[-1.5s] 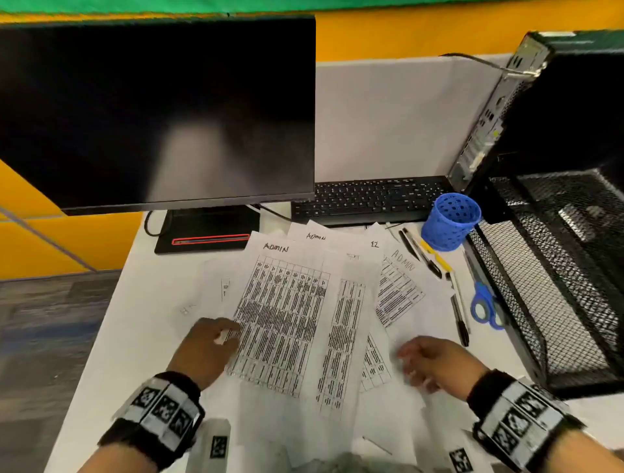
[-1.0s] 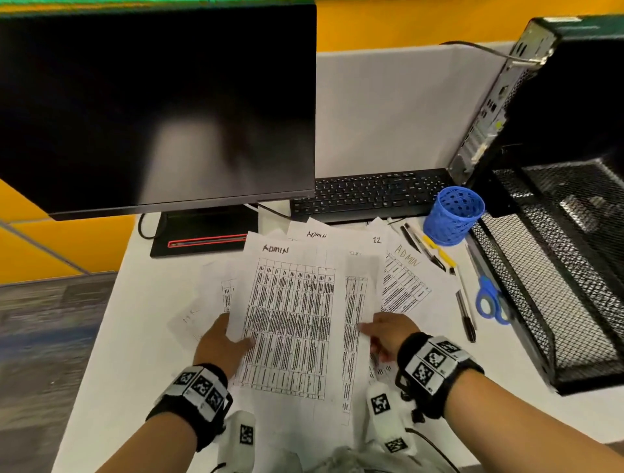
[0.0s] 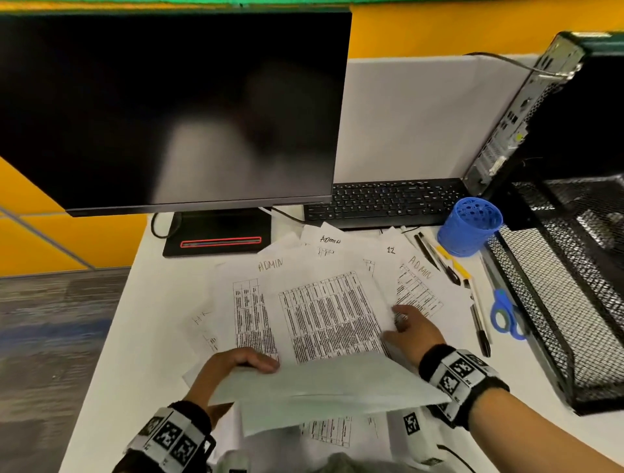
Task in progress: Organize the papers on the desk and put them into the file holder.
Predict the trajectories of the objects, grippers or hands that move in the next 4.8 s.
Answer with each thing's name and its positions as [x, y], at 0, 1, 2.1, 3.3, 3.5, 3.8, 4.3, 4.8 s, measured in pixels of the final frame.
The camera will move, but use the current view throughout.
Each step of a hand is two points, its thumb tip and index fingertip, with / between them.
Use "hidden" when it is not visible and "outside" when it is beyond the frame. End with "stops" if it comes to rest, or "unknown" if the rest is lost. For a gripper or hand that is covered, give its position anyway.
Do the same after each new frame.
paper stack headed ADMIN in bold marker: [327, 388] [277, 354] [344, 271] [374, 250] [370, 253] [369, 249] [355, 253] [347, 248]
left hand: [261, 374]/[269, 375] [242, 344]/[236, 335] [294, 263]/[267, 241] [308, 250]/[310, 229] [301, 246]/[304, 224] [301, 257]/[298, 235] [300, 261]/[294, 246] [297, 272]/[307, 259]
right hand: [385, 334]/[392, 311] [329, 325]/[335, 326] [417, 262]/[412, 249] [461, 195]/[493, 160] [436, 225]/[444, 206] [430, 249]/[447, 219] [421, 269]/[416, 257] [443, 310]/[428, 301]

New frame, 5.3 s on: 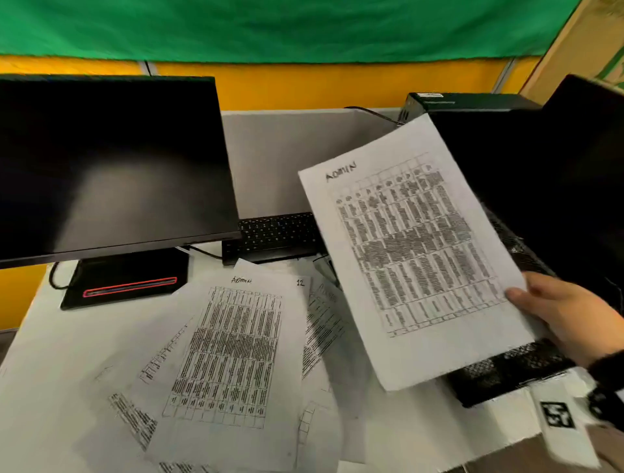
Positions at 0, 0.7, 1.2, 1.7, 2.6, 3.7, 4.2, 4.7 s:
paper stack headed Admin 12: [232, 356] [232, 356] [232, 356] [232, 356] [221, 375] [215, 383] [251, 410] [248, 391]

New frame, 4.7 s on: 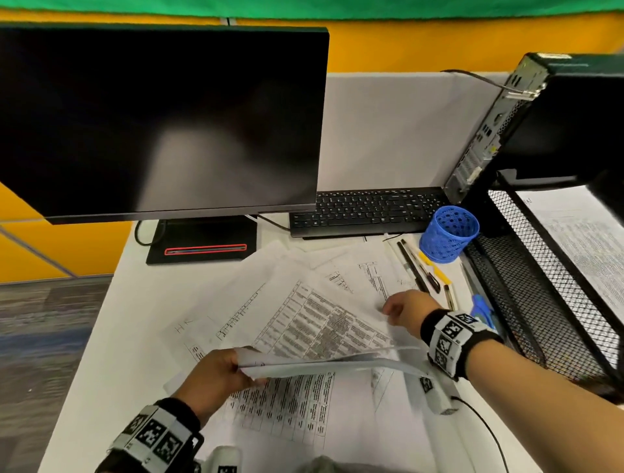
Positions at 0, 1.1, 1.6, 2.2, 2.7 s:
paper stack headed Admin 12: [327, 365] [313, 347] [291, 293] [318, 251] [316, 258]
left hand: [263, 383]/[280, 365] [269, 370]/[271, 350] [250, 279]/[240, 259] [271, 271]/[244, 235] [281, 265]/[254, 234]
right hand: [394, 319]/[385, 316] [364, 322]/[355, 315] [368, 308]/[360, 295] [374, 282]/[375, 253] [406, 212]/[408, 166]

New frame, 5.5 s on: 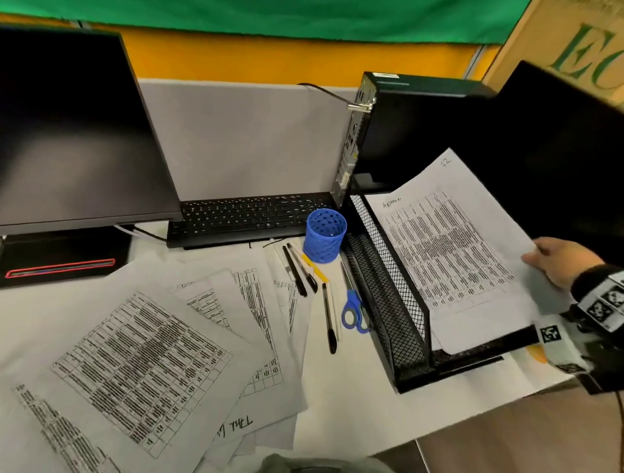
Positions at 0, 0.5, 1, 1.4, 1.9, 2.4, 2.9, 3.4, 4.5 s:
paper stack with unlabelled printed table: [141, 369] [141, 369] [141, 369] [134, 367] [151, 377] [149, 385] [144, 354] [160, 362] [137, 324]

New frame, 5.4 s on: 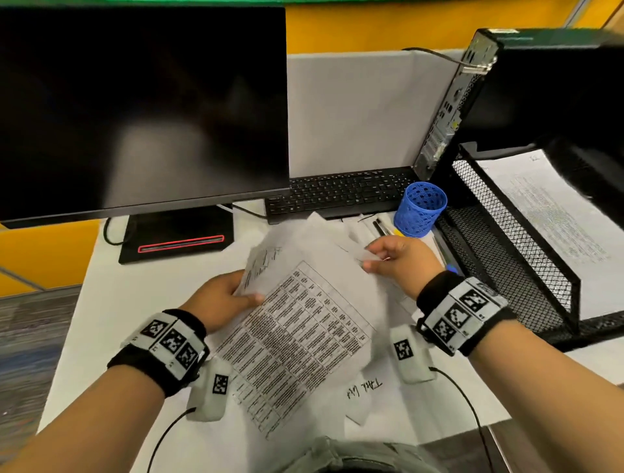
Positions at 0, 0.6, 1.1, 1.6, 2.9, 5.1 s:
paper stack with unlabelled printed table: [297, 336] [293, 347] [294, 350] [282, 273] [326, 249] hidden
left hand: [266, 294]/[267, 289] [250, 366]/[246, 334] [256, 368]/[251, 332] [222, 262]/[220, 253] [286, 251]/[275, 228] unknown
right hand: [359, 266]/[366, 259] [367, 305]/[391, 290] [361, 322]/[390, 315] [382, 291]/[374, 278] [383, 249]/[390, 216] unknown

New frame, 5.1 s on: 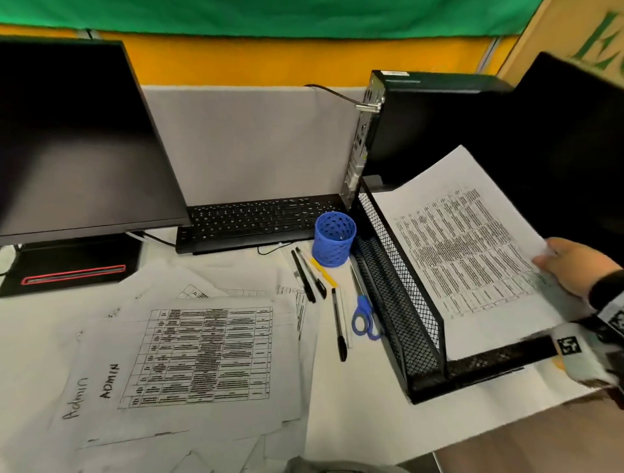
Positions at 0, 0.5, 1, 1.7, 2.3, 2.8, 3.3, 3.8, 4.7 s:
paper stack headed ADMIN with second Admin sheet: [200, 359] [200, 359] [200, 359] [197, 364] [204, 377] [208, 376] [191, 357] [148, 248] [165, 274]

